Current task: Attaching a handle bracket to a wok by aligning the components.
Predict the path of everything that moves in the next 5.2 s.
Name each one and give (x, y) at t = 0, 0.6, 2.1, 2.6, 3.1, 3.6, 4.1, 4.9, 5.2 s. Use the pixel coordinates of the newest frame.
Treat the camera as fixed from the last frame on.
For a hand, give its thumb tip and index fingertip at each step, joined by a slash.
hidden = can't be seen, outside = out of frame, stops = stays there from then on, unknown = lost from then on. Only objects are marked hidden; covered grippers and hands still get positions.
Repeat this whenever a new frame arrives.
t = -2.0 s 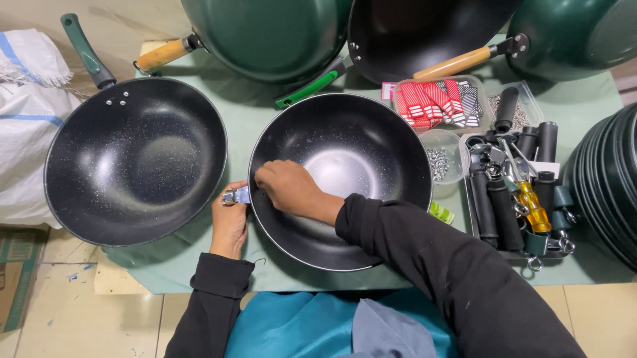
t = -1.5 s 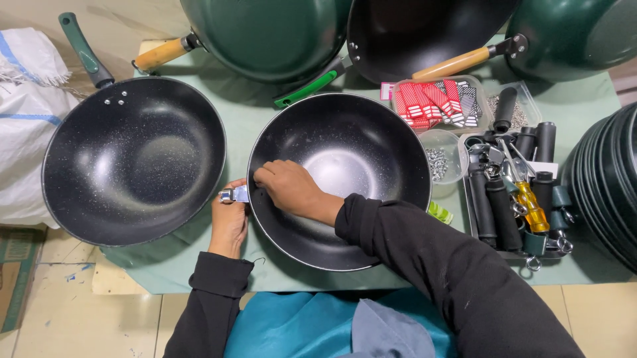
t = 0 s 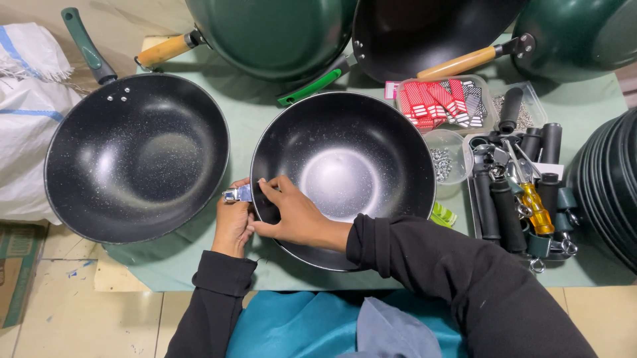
green wok with black speckled interior: (342, 181) (343, 181) (344, 181) (344, 181) (345, 181) (344, 181) (341, 180) (334, 169) (332, 165)
chrome handle bracket: (237, 195) (236, 194) (238, 194) (238, 193) (239, 194) (239, 194) (236, 198) (221, 210) (224, 206)
left hand: (256, 191)/(251, 184) (256, 189)/(249, 183) (255, 191)/(249, 183) (255, 189)/(249, 183) (257, 183)/(256, 181) (257, 185)/(252, 180) (256, 185)/(252, 184) (244, 194)/(234, 186) (244, 189)/(237, 178)
right hand: (252, 224)/(261, 181) (254, 224)/(261, 182) (255, 223)/(262, 180) (255, 221)/(262, 180) (254, 223)/(265, 177) (253, 221)/(263, 178) (260, 227)/(261, 182) (254, 243)/(247, 187) (272, 240)/(250, 180)

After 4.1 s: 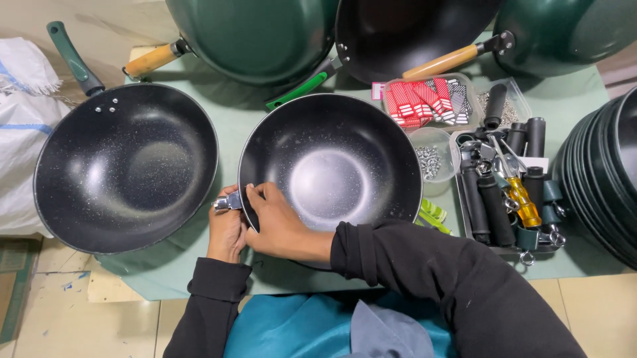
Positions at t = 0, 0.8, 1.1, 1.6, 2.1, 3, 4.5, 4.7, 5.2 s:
green wok with black speckled interior: (330, 181) (317, 169) (311, 166) (356, 146) (378, 138) (377, 148) (373, 151) stops
chrome handle bracket: (228, 203) (212, 216) (213, 211) (371, 119) (460, 99) (459, 117) stops
left hand: (248, 189)/(244, 189) (234, 198)/(224, 191) (232, 193)/(225, 183) (364, 92)/(366, 78) (442, 85)/(440, 82) (441, 101)/(441, 103) (440, 101)/(437, 103) stops
right hand: (251, 231)/(251, 187) (244, 247)/(235, 191) (261, 243)/(237, 184) (368, 167)/(358, 115) (460, 115)/(450, 107) (456, 116)/(440, 126) (440, 123)/(441, 126) stops

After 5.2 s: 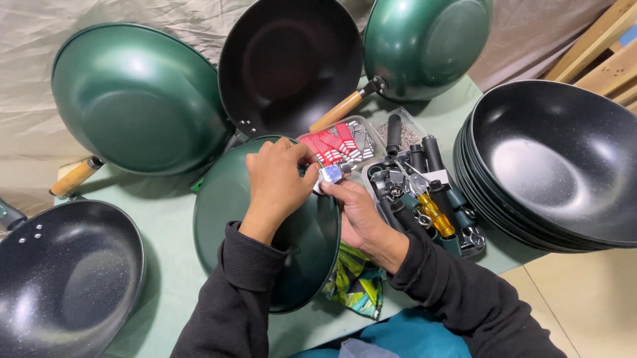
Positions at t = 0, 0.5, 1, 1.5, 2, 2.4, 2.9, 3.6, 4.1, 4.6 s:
chrome handle bracket: (332, 174) (332, 174) (332, 176) (331, 175) (330, 177) (330, 178) (327, 182) (321, 182) stops
left hand: (313, 165)/(312, 167) (310, 163)/(312, 166) (315, 167)/(313, 168) (310, 168)/(310, 169) (310, 167)/(308, 170) (306, 169)/(308, 169) (308, 175)/(305, 176) (295, 172)/(297, 172) (295, 173)/(300, 174) (304, 174)/(299, 173)
right hand: (319, 183)/(322, 184) (319, 183)/(322, 186) (317, 183)/(320, 186) (317, 185)/(319, 187) (314, 187)/(316, 189) (314, 187)/(316, 190) (312, 191)/(313, 195) (305, 186)/(306, 190) (307, 190)/(307, 193) (310, 192)/(305, 187)

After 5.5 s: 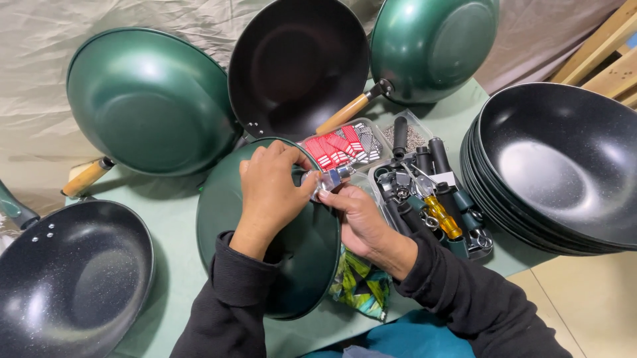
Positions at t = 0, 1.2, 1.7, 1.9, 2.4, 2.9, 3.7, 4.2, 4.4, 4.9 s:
green wok with black speckled interior: (269, 229) (263, 229) (251, 229) (227, 227) (235, 238) (247, 234) stops
chrome handle bracket: (330, 180) (323, 181) (262, 196) (216, 246) (172, 312) (188, 316) (192, 313) (186, 311) (183, 312) (177, 311)
left hand: (313, 176)/(306, 172) (304, 174)/(301, 173) (238, 196)/(234, 201) (197, 242)/(196, 241) (184, 293)/(171, 294) (201, 301)/(189, 293) (200, 297)/(192, 295) (211, 300)/(192, 290) (206, 303)/(194, 289) (201, 307)/(194, 289)
right hand: (316, 191)/(311, 191) (305, 196)/(304, 182) (259, 227)/(254, 200) (220, 269)/(223, 264) (200, 312)/(176, 290) (214, 315)/(195, 287) (207, 318)/(201, 291) (232, 266)/(225, 256) (274, 199)/(270, 197) (349, 186)/(345, 188)

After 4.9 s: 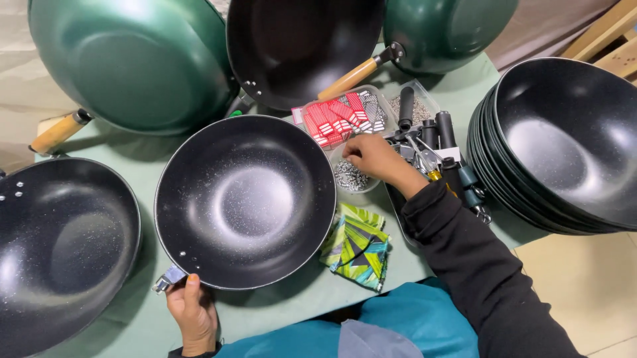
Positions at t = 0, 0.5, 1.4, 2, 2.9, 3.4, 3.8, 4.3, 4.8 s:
chrome handle bracket: (169, 278) (165, 275) (168, 274) (167, 274) (155, 259) (151, 263) (151, 263) (151, 263) (157, 262)
small silver screw: hidden hidden hidden hidden hidden (200, 242) (171, 275) (183, 257) (192, 244)
left hand: (194, 275)/(187, 257) (190, 275)/(179, 257) (192, 273)/(181, 256) (193, 272)/(182, 255) (173, 269)/(176, 257) (178, 280)/(184, 276) (175, 279)/(173, 271) (160, 286)/(161, 286) (179, 259)/(173, 255)
right hand: (352, 157)/(347, 159) (360, 170)/(356, 174) (361, 169)/(362, 172) (348, 169)/(344, 167) (366, 131)/(367, 128) (201, 244)/(202, 241) (175, 274)/(175, 273) (175, 258)/(171, 260) (191, 247)/(189, 241)

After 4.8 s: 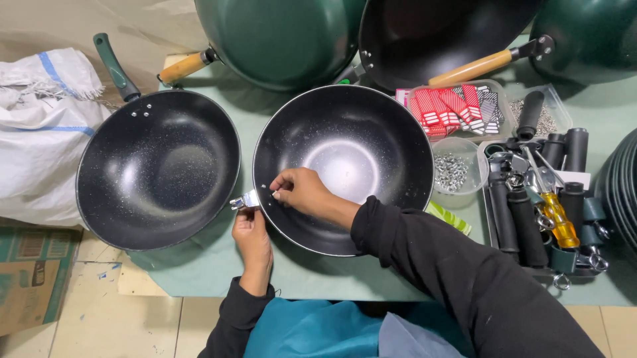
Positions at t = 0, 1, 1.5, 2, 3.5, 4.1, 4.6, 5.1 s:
right hand: (275, 197)/(274, 191) (275, 193)/(272, 186) (275, 196)/(273, 191) (277, 193)/(274, 189) (274, 191)/(276, 191) (272, 192)/(273, 189) (277, 194)/(274, 192) (269, 236)/(275, 194)

